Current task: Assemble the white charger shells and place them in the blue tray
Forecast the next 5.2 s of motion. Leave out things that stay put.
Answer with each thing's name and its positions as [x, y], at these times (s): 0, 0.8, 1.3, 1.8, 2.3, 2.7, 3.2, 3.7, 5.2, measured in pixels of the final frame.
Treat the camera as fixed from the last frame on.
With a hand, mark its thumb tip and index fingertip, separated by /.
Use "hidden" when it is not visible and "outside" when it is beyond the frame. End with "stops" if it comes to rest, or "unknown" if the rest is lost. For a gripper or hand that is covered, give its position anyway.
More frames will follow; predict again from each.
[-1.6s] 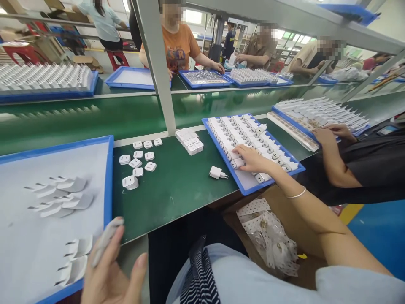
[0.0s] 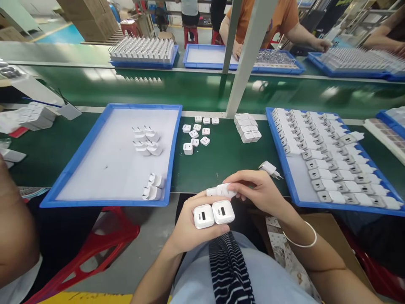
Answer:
left hand: [230, 230]/[230, 202] [232, 219]/[233, 195] [233, 218]/[234, 193] [234, 218]/[235, 195] [234, 227]/[233, 202] [232, 227]/[230, 200] [232, 220]/[229, 199] [237, 221]/[235, 208] [240, 223]/[237, 209]
right hand: [226, 186]/[224, 188] [225, 201]/[223, 206] [225, 202]/[222, 204] [224, 203]/[223, 201] [226, 191]/[230, 188] [233, 183]/[231, 184] [227, 196]/[221, 196] [213, 209]/[210, 212] [213, 210]/[212, 210]

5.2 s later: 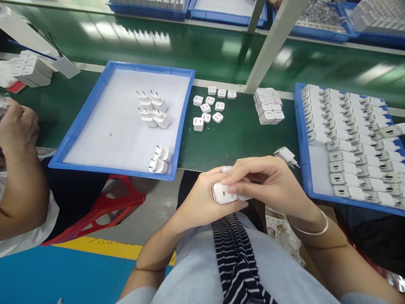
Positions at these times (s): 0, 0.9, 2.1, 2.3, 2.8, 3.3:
pair of white chargers: [230, 193] [232, 194] [235, 189] [234, 187] [235, 188] [229, 184]
bunch of white charger covers: [226, 170] [227, 171] [229, 169] [234, 165] [234, 166] [229, 162]
left hand: [251, 205]/[250, 191] [251, 204]/[252, 190] [245, 196]/[250, 176] [245, 198]/[249, 173] [245, 198]/[249, 176] [243, 194]/[242, 171]
right hand: [226, 189]/[224, 189] [227, 187]/[224, 192] [229, 188]/[234, 161] [266, 167]/[267, 165] [253, 175]/[247, 179] [248, 171]/[243, 160]

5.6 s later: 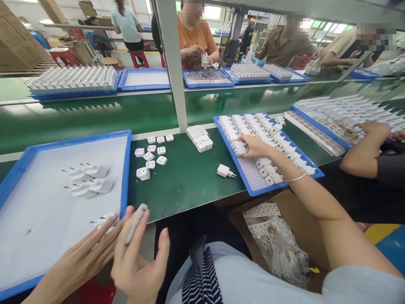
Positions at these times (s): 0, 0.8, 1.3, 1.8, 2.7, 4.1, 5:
pair of white chargers: [239, 148] [171, 220] [167, 247] [174, 241] [177, 238] [180, 241] [180, 242]
bunch of white charger covers: [135, 223] [164, 200] [165, 220] [164, 218] [167, 218] [176, 217] [170, 217]
left hand: [164, 231]/[147, 216] [185, 216]/[174, 198] [183, 252]/[180, 225] [185, 241]/[183, 219] [184, 240]/[182, 216] [191, 249]/[191, 223] [191, 246]/[187, 238]
right hand: [241, 156]/[237, 143] [178, 233]/[180, 206] [170, 216]/[177, 213] [179, 234]/[173, 231] [175, 236]/[177, 224] [183, 200]/[182, 206] [167, 249]/[162, 249]

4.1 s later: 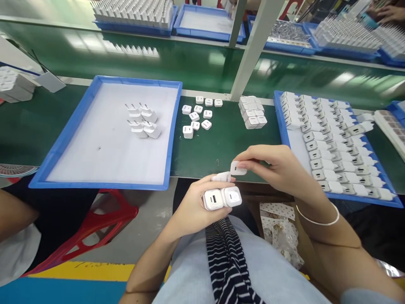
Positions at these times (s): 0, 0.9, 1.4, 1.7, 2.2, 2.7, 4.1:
pair of white chargers: [222, 198] [221, 200] [224, 201] [223, 202] [226, 203] [227, 203] [230, 204]
left hand: [232, 210]/[238, 188] [235, 207]/[234, 199] [236, 205]/[235, 201] [236, 206]/[233, 203] [236, 208]/[235, 201] [237, 206]/[239, 198] [236, 209]/[246, 195]
right hand: [239, 164]/[235, 169] [223, 201]/[216, 199] [219, 202]/[217, 211] [219, 200]/[216, 209] [217, 200]/[215, 210] [218, 197]/[216, 207] [229, 186]/[236, 177]

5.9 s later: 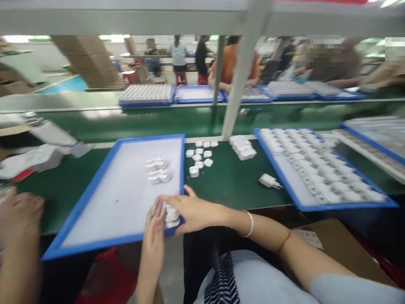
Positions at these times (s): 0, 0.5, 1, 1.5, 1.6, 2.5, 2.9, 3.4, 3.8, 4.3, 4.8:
pair of white chargers: [171, 216] [185, 203] stops
pair of white chargers: [273, 146] [281, 139] [280, 143] [263, 173] [254, 188] [247, 217] [252, 216] [252, 217] [253, 218] [252, 219] [257, 227]
bunch of white charger covers: [154, 208] [182, 197] [210, 186] [237, 176] [233, 178] [233, 202] [237, 203] [237, 203] [239, 205] [238, 206] [244, 207]
right hand: [174, 235]/[160, 198] [277, 148]/[270, 134] [274, 152]/[270, 142] [254, 184]/[263, 161] [243, 200]/[255, 178] [257, 194]/[253, 193] [263, 217]/[254, 215] [259, 216]/[250, 210] [258, 218]/[256, 208] [257, 219]/[251, 199] [247, 208]/[245, 210]

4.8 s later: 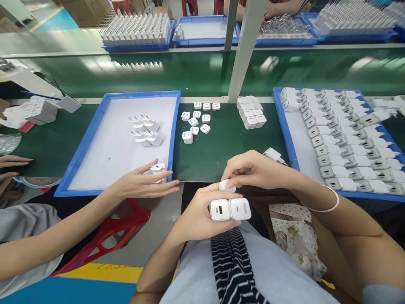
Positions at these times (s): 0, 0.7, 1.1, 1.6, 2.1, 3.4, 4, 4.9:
pair of white chargers: [230, 209] [226, 203] [227, 202] [228, 202] [230, 202] [231, 206] [227, 206] [173, 193]
bunch of white charger covers: [225, 185] [218, 181] [218, 181] [219, 181] [220, 183] hidden [220, 184] [134, 184]
left hand: [243, 226]/[247, 201] [241, 214]/[239, 201] [241, 214]/[238, 201] [240, 212]/[238, 199] [240, 211]/[239, 201] [242, 213]/[238, 206] [240, 217]/[240, 200] [178, 210]/[145, 176]
right hand: [226, 187]/[225, 187] [220, 206]/[218, 208] [220, 206]/[216, 205] [218, 203]/[217, 203] [222, 200]/[227, 202] [220, 204]/[228, 205] [222, 189]/[228, 186] [176, 194]/[171, 173]

